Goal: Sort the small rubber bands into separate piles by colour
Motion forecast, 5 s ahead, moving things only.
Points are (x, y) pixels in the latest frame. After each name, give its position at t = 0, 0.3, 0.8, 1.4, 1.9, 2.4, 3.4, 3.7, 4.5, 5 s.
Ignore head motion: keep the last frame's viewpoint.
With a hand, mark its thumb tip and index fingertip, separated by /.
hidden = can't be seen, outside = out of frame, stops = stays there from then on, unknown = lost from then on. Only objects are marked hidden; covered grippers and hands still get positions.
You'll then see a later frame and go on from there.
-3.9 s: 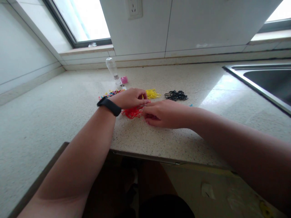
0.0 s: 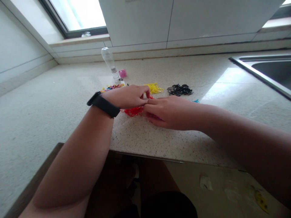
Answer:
left hand: (148, 102)/(148, 98) (148, 102)/(148, 98) (148, 103)/(148, 98) (147, 104)/(148, 100) (146, 103)/(150, 103) (147, 104)/(150, 102) (148, 103)/(150, 100) (147, 103)/(150, 100) (145, 103)/(151, 103) (146, 102)/(150, 104)

